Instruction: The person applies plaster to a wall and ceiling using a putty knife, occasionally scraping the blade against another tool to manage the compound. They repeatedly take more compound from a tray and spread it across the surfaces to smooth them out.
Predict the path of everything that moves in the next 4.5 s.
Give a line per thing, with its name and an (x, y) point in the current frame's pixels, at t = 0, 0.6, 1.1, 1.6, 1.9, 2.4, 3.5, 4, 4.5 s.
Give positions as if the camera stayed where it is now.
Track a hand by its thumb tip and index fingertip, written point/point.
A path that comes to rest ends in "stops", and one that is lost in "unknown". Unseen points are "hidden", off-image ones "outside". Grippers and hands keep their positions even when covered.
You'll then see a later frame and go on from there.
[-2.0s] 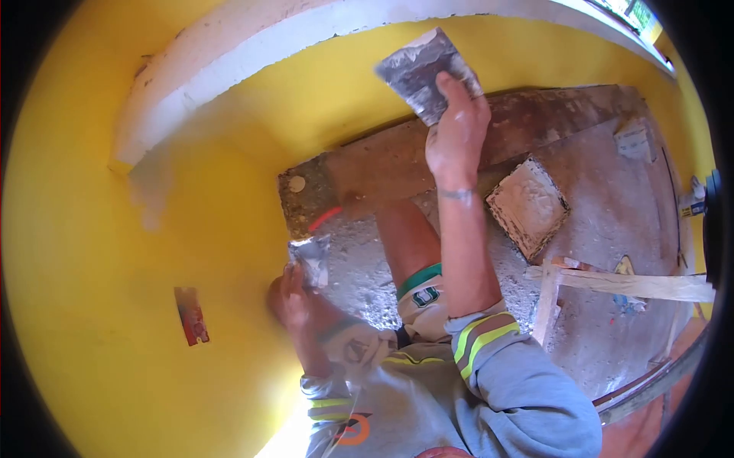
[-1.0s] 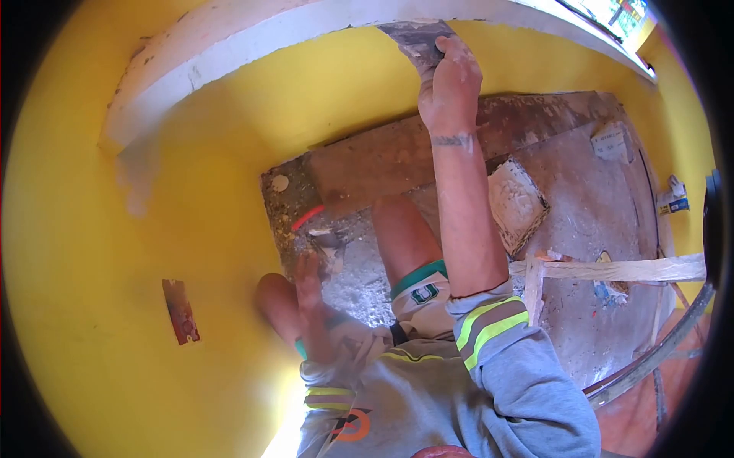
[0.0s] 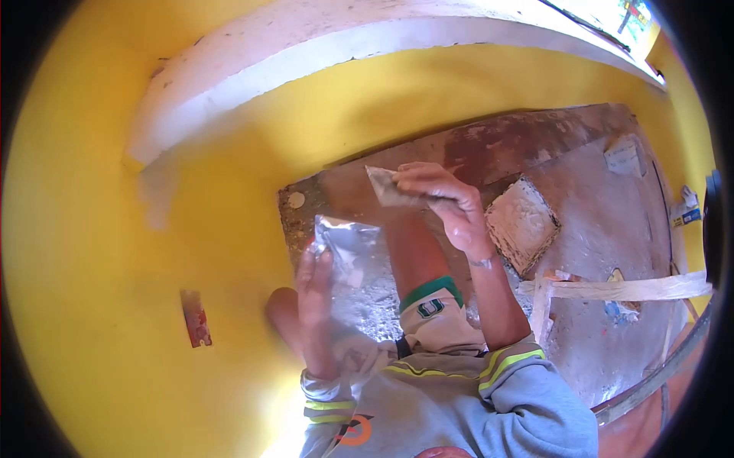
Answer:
small dark steel putty blade: (396, 189) (414, 188) (434, 205) (395, 225) (412, 214) (398, 227) (320, 267) (303, 262) (249, 109)
wide shiny steel putty blade: (349, 252) (367, 236) (324, 276) (310, 294) (322, 278) (319, 284) (297, 280) (302, 282) (315, 275)
left hand: (323, 253)/(325, 242) (342, 247)/(341, 225) (304, 293)/(305, 285) (307, 310)/(305, 298) (327, 311)/(313, 288) (314, 293)/(316, 291) (286, 294)/(287, 286) (289, 296)/(287, 286) (299, 293)/(299, 292)
right hand: (433, 201)/(410, 178) (419, 198)/(411, 187) (451, 201)/(443, 192) (411, 221)/(408, 211) (424, 232)/(425, 212) (411, 221)/(405, 209) (339, 274)/(315, 263) (337, 268)/(309, 271) (274, 133)/(224, 113)

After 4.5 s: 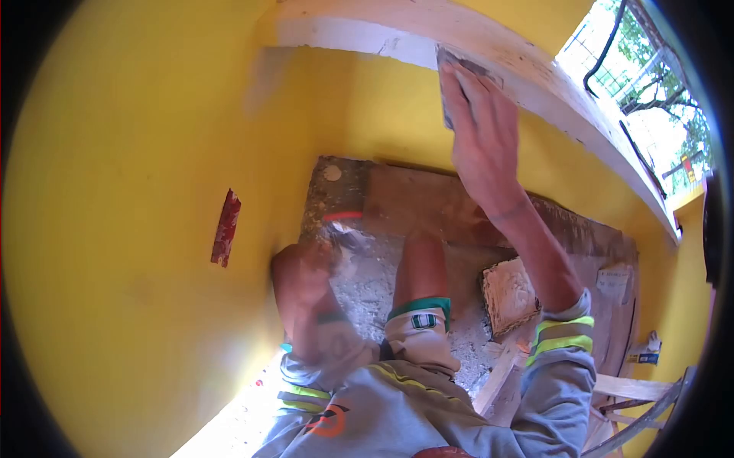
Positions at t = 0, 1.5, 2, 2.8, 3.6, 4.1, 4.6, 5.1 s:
small dark steel putty blade: (466, 82) (412, 65) (412, 64) (398, 93) (403, 77) (419, 80) (404, 92) (416, 87)
wide shiny steel putty blade: (344, 248) (352, 258) stops
left hand: (322, 258)/(318, 257) (332, 261)/(331, 253) (334, 257)/(332, 252) (333, 257)/(336, 256) (332, 258)/(337, 260) (331, 260)/(334, 258) (327, 264)/(327, 256) (334, 261)/(338, 262)
right hand: (461, 113)/(450, 68) (398, 88)/(387, 51) (395, 87)/(388, 48) (383, 116)/(373, 80) (388, 99)/(377, 63) (419, 105)/(391, 80) (393, 114)/(376, 79) (404, 111)/(389, 73)

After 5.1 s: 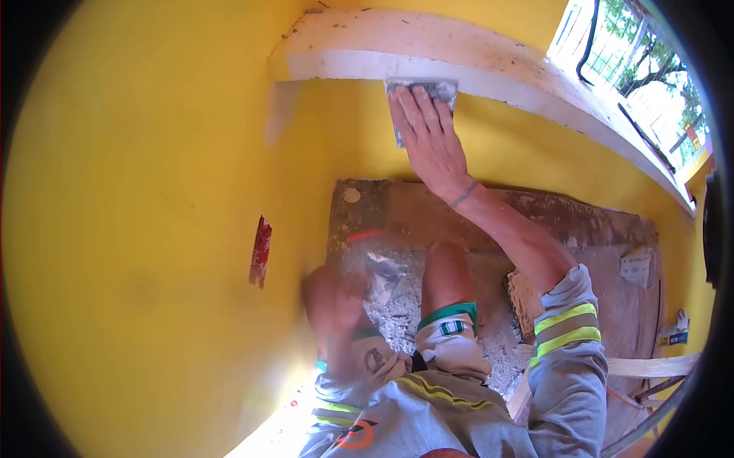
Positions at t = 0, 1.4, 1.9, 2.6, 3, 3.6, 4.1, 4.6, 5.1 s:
small dark steel putty blade: (420, 106) (456, 65) (470, 91) (486, 125) (442, 237) (444, 256) (422, 251) (406, 261) (421, 198)
wide shiny steel putty blade: (381, 276) (385, 277) (382, 276) (376, 274) (408, 257) (396, 253) (385, 260) (380, 267) (376, 257)
right hand: (412, 130)/(394, 97) (455, 40)/(469, 56) unknown

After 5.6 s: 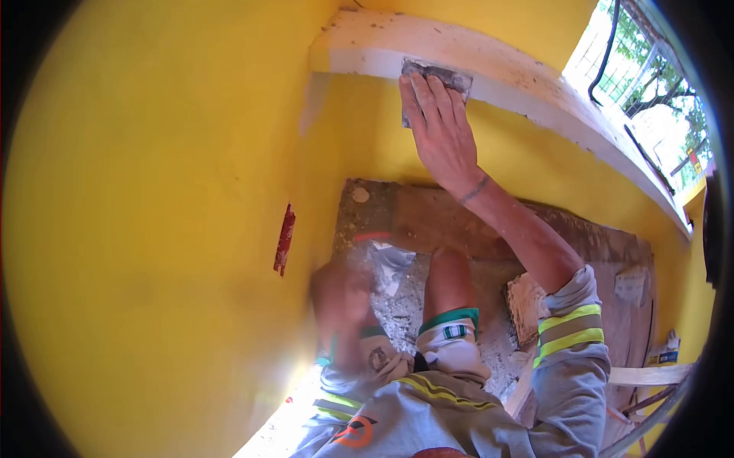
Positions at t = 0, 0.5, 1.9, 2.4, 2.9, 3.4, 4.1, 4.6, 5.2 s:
small dark steel putty blade: (434, 89) (428, 86) (424, 84) (418, 101) (414, 81) (419, 91) (418, 80) (419, 83) (398, 79)
right hand: (422, 117)/(411, 80) (415, 112)/(403, 79) (413, 107)/(397, 73) (409, 122)/(393, 91) (402, 102)/(386, 70) (405, 113)/(392, 80) (402, 102)/(390, 69) (405, 107)/(391, 72) (390, 104)/(408, 64)

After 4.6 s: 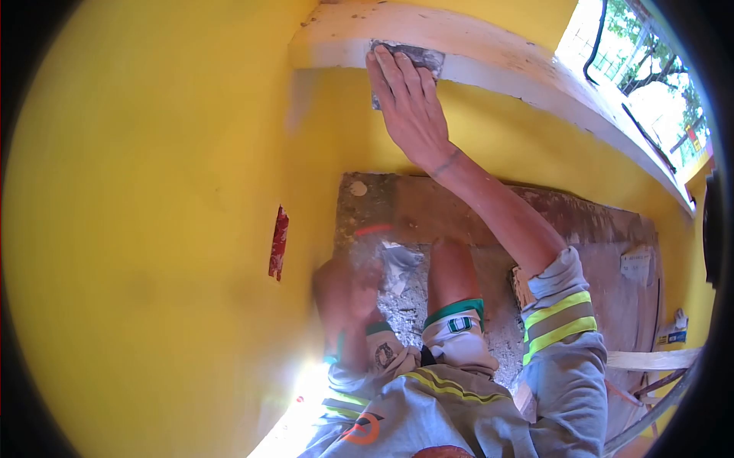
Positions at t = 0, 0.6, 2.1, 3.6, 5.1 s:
small dark steel putty blade: (406, 71) (383, 69) (385, 71) (336, 94) (519, 214)
wide shiny steel putty blade: (399, 267) (392, 269) (399, 269) (388, 278) (528, 223)
left hand: (377, 267)/(375, 263) (378, 266)/(375, 263) (378, 268)/(373, 261) (380, 268)/(379, 261) (518, 217)/(509, 200)
right hand: (393, 97)/(375, 62) (377, 95)/(392, 52) (374, 96)/(358, 62) (329, 119)/(331, 74) (522, 234)/(520, 217)

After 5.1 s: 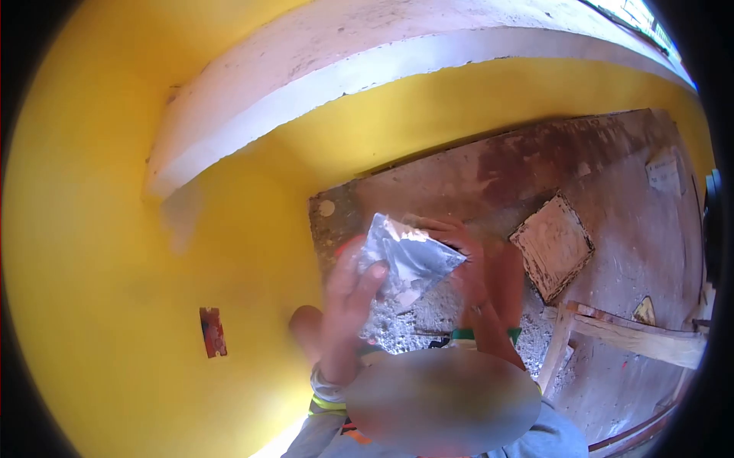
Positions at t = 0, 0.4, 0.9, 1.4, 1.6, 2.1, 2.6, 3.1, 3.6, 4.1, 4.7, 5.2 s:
small dark steel putty blade: (431, 224) (457, 210) (529, 185) hidden hidden hidden hidden hidden hidden hidden hidden hidden
wide shiny steel putty blade: (409, 259) (421, 231) (477, 205) hidden hidden hidden hidden hidden hidden hidden hidden hidden
left hand: (380, 265)/(377, 237) (394, 228)/(397, 213) (439, 192)/(440, 180) unknown
right hand: (443, 247)/(431, 229) (473, 229)/(461, 204) (529, 238)/(527, 171) unknown

